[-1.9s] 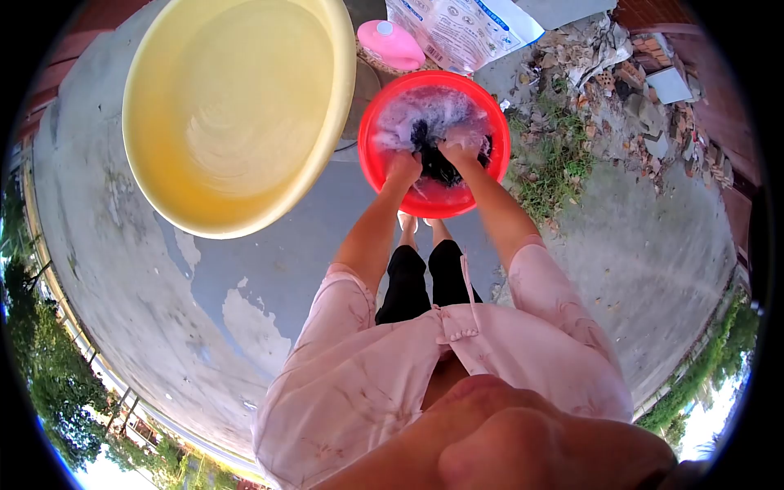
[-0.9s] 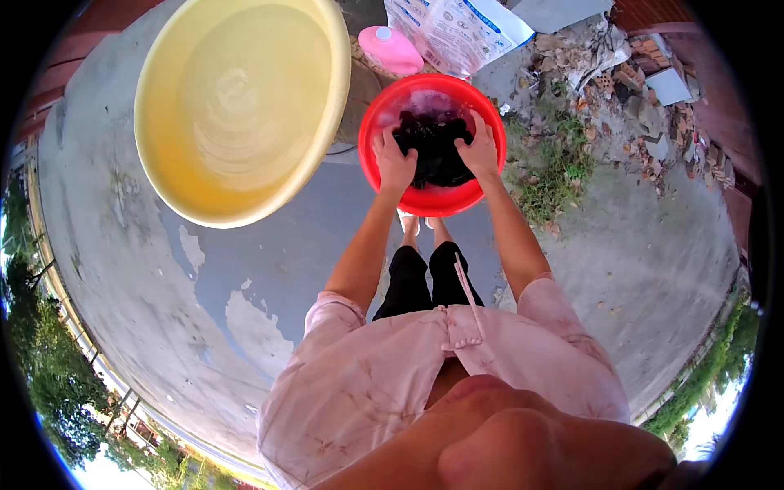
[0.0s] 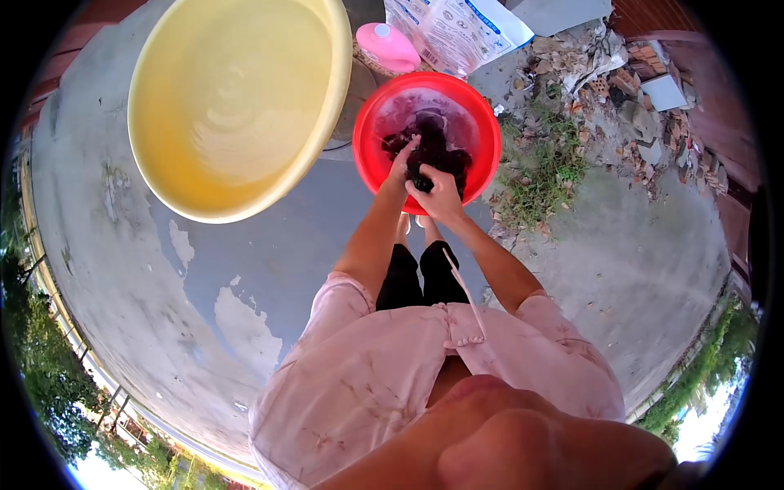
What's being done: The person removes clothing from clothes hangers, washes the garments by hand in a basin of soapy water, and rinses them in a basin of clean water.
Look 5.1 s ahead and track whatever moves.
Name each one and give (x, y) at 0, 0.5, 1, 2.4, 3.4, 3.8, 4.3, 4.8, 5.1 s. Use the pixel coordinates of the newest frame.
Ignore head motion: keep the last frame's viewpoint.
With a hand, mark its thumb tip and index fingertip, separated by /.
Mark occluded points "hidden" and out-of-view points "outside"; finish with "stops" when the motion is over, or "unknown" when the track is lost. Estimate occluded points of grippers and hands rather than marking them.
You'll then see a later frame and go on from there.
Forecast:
black garment: (429, 157) (426, 142) (407, 133) (411, 132) (422, 156) (413, 141) (422, 145) (421, 157) (420, 154)
left hand: (412, 131)/(431, 137) (395, 141)/(388, 138) (405, 147)/(395, 144) (384, 117)/(409, 112) (407, 140)/(405, 143) (394, 129)/(412, 130) (406, 156)/(389, 129) (387, 129)/(397, 143) (387, 126)/(408, 126)
right hand: (409, 175)/(413, 170) (470, 122)/(465, 119) (424, 138)/(436, 133) (405, 150)/(407, 143) (441, 126)/(443, 119) (400, 151)/(401, 148) (439, 135)/(446, 112) (431, 123)/(433, 119) (383, 164)/(394, 162)

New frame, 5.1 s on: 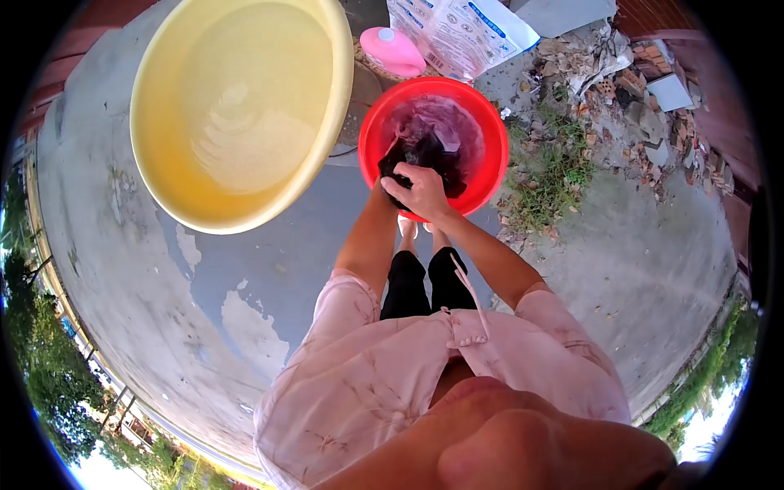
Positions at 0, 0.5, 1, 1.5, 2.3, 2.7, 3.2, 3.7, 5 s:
black garment: (426, 160) (428, 155) (429, 154) (429, 158) (432, 149) (439, 172) (436, 153) (432, 175) (430, 153)
left hand: (393, 132)/(414, 132) (416, 169)/(417, 135) (398, 148)/(389, 131) (424, 167)/(417, 139) (411, 178)/(406, 145) (409, 150)/(404, 137) (404, 166)/(399, 146) (412, 159)/(410, 152) (416, 146)/(411, 138)
right hand: (389, 171)/(400, 169) (435, 152)/(438, 134) (452, 140)/(456, 130) (441, 153)/(447, 135) (453, 167)/(459, 136) (431, 135)/(433, 130) (489, 157)/(492, 139) (440, 148)/(442, 144) (442, 149)/(443, 144)

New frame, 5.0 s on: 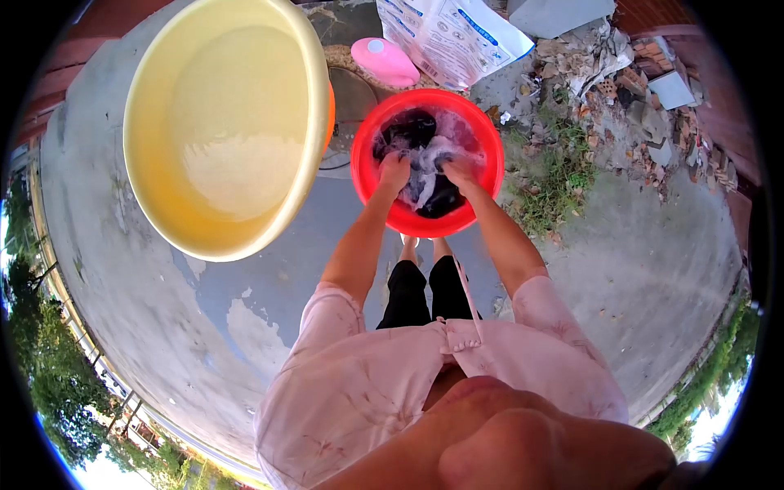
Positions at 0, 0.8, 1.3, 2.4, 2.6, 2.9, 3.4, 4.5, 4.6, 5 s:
black garment: (426, 165) (420, 161) (421, 178) (424, 184) (429, 178) (418, 156) (423, 150) (426, 167) stops
left hand: (411, 159)/(406, 150) (410, 164)/(403, 149) (387, 156)/(388, 159) (391, 148)/(409, 150) (390, 141)/(418, 144) (395, 142)/(409, 136) (415, 181)/(393, 151) (406, 163)/(398, 157) (411, 190)/(389, 159) (433, 181)/(415, 155)
right hand: (438, 161)/(439, 155) (439, 145)/(449, 140) (410, 150)/(415, 136) (407, 155)/(415, 126) (400, 150)/(403, 140) (402, 157)/(404, 156) (430, 161)/(436, 135) (459, 137)/(458, 128) (465, 157)/(466, 137) (432, 160)/(444, 142)

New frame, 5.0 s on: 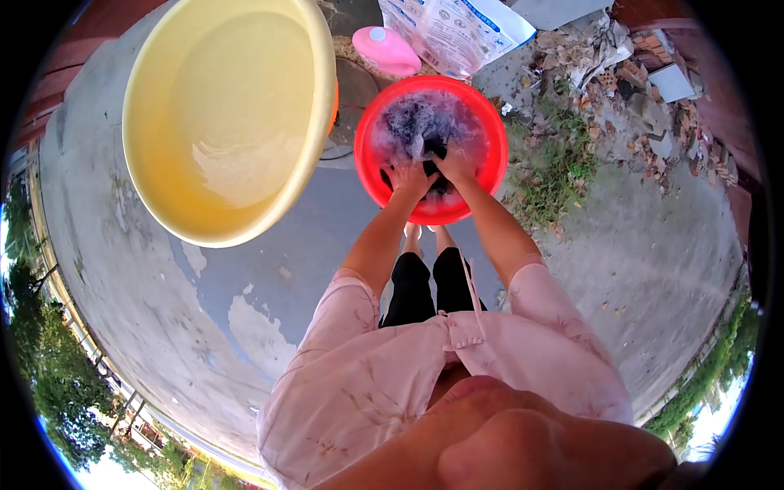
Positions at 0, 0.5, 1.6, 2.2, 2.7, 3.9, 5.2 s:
black garment: (431, 159) (416, 153) (436, 146) (445, 151) (431, 158) (458, 173) (431, 149)
left hand: (437, 170)/(418, 144) (377, 133)/(406, 128) (413, 162)/(406, 151) (420, 161)/(417, 152) (399, 123)/(395, 119) (375, 165)/(371, 149) (424, 167)/(418, 132)
right hand: (436, 149)/(447, 131) (398, 165)/(411, 171) (447, 151)/(449, 130) (479, 160)/(482, 146) (471, 140)/(473, 126) (542, 155)/(542, 141) (442, 153)/(444, 128)

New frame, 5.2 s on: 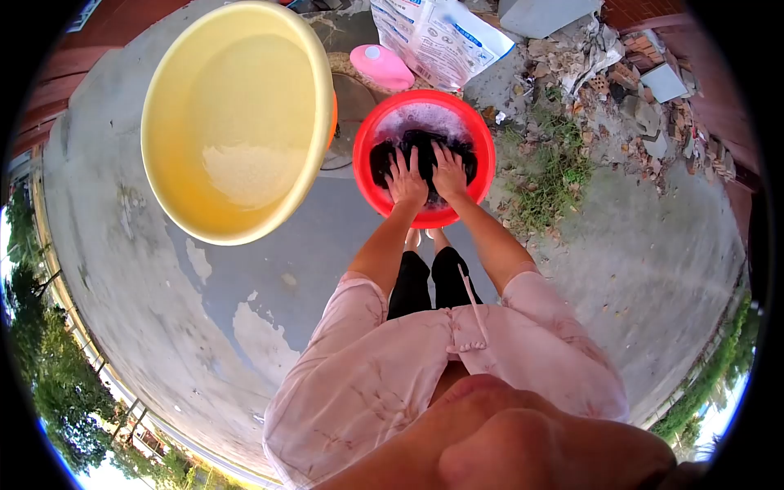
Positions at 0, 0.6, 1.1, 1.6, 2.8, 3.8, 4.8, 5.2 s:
black garment: (424, 157) (431, 161) (477, 219) (492, 306) (424, 164) (459, 217) (428, 175) (454, 172)
left hand: (417, 174)/(411, 142) (401, 152)/(395, 137) (278, 213)/(303, 126) (287, 258)/(281, 168) (388, 157)/(384, 146) (371, 203)/(376, 163) (407, 173)/(405, 162) (411, 170)/(406, 140)
right hand: (433, 161)/(435, 137) (457, 128)/(460, 124) (680, 128)/(643, 91) (726, 186)/(694, 133) (464, 144)/(461, 147) (579, 168)/(549, 141) (439, 153)/(447, 153) (466, 176)/(486, 121)

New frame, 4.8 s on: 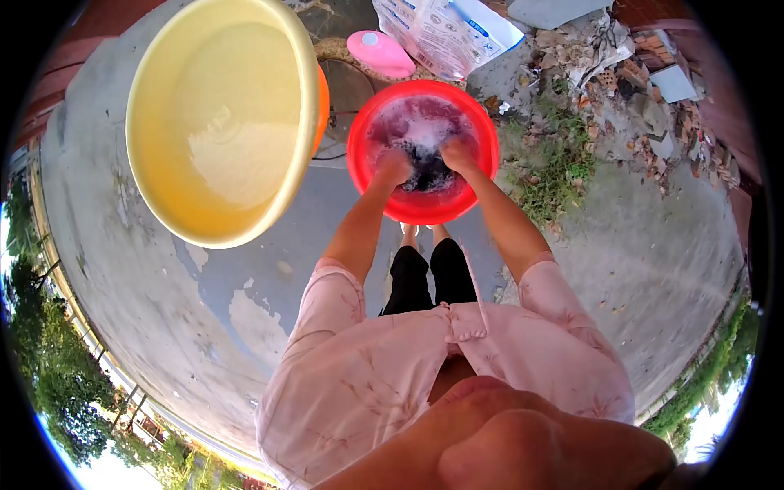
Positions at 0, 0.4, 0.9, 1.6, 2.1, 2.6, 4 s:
black garment: (426, 169) (452, 177) outside (494, 202) (507, 209) (464, 173) (455, 201)
left hand: (404, 167)/(403, 154) (406, 174)/(401, 142) (344, 453)/(125, 362) (400, 181)/(385, 136) (526, 302)/(540, 246) (363, 207)/(386, 188) (427, 181)/(440, 166)
right hand: (439, 147)/(447, 146) (465, 182)/(491, 123) unknown

